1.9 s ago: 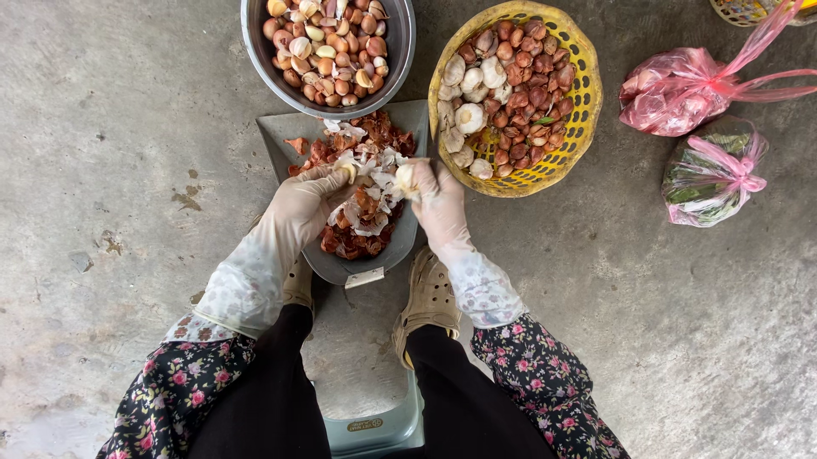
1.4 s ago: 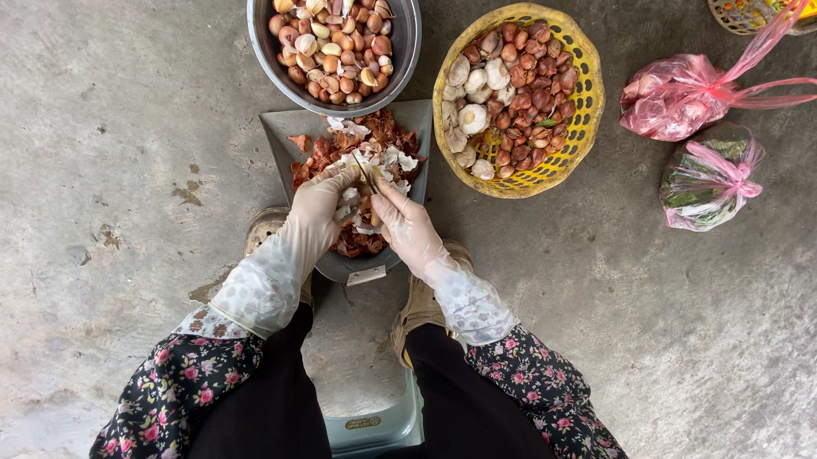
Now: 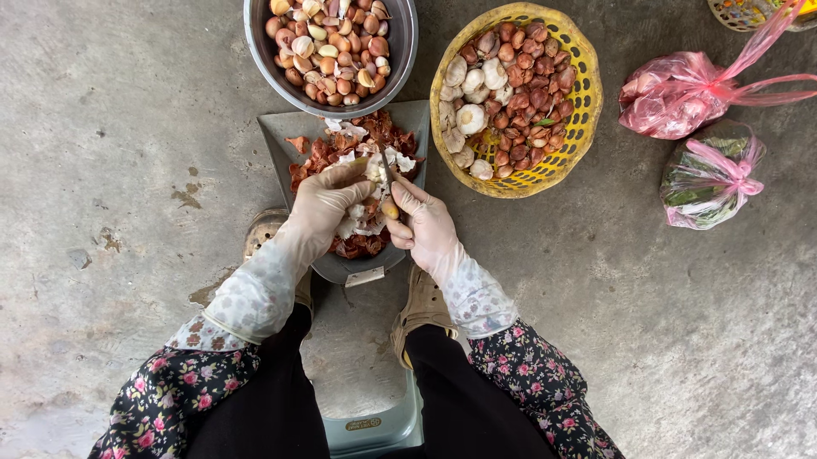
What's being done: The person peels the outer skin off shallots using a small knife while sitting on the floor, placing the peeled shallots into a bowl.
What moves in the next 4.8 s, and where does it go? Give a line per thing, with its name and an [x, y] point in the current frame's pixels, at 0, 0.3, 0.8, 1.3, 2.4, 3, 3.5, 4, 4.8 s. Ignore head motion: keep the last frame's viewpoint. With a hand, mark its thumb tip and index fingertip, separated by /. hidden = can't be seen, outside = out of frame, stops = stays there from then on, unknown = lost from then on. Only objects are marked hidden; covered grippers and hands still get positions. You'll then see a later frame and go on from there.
small knife with wooden handle: [387, 179] [391, 181] [400, 186] [384, 188] [400, 179] [405, 170] [390, 165] [401, 166] [422, 153]
cluster of garlic cloves: [357, 204] [355, 207] [346, 208] [343, 207] [349, 171] [378, 187] [375, 189] [378, 186] [386, 186]
yellowish garlic clove: [374, 172] [369, 173] [367, 179] [367, 173] [336, 83] stops
left hand: [368, 185]/[369, 168] [364, 181]/[374, 172] [361, 188]/[374, 170] [362, 181]/[368, 167] [349, 168]/[355, 161] [371, 173]/[379, 172] [386, 201]/[379, 184] [375, 174]/[376, 190] [392, 184]/[395, 152]
right hand: [403, 186]/[391, 171] [406, 188]/[384, 174] [414, 185]/[402, 172] [390, 198]/[382, 177] [397, 192]/[386, 203] [393, 177]/[387, 168] [382, 185]/[381, 173] [391, 175]/[386, 172] [404, 161]/[394, 165]

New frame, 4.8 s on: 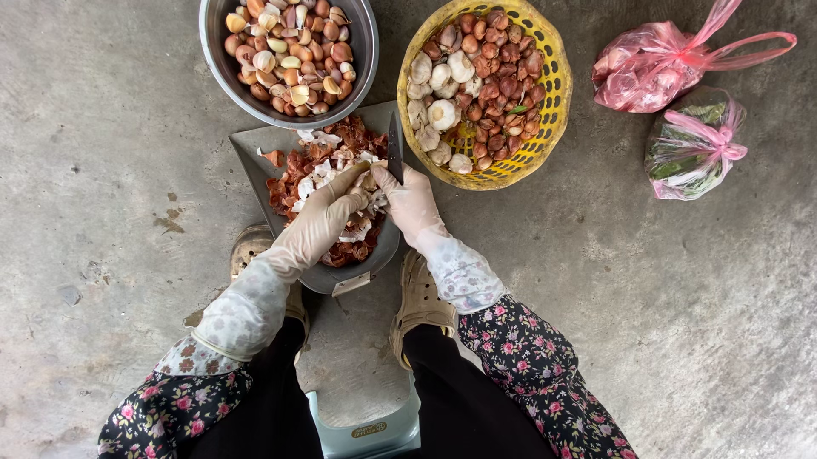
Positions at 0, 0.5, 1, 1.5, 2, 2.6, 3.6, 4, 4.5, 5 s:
small knife with wooden handle: [396, 156] [399, 162] [395, 126] [346, 188] [358, 183] [360, 184] [386, 175] [382, 181] [388, 180] [399, 170]
cluster of garlic cloves: [361, 194] [345, 198] [335, 187] [333, 183] [344, 182] [349, 182] [338, 187] [338, 179] [287, 44] [298, 20]
white garlic clove: [371, 180] [363, 186] [310, 84] [278, 46] stops
left hand: [366, 191]/[367, 159] [343, 179]/[352, 179] [324, 170]/[337, 169] [319, 167]/[329, 168] [331, 169]/[347, 167] [339, 173]/[352, 172] [329, 187]/[336, 171] [326, 186]/[336, 162] [300, 148]/[327, 159] [298, 164]/[307, 171]
right hand: [378, 166]/[370, 171] [373, 185]/[364, 177] [385, 141]/[361, 130] [361, 202]/[358, 164] [370, 196]/[353, 175] [369, 196]/[357, 183] [389, 182]/[379, 179] [384, 183]/[375, 170] [385, 186]/[374, 191] [407, 174]/[399, 179]

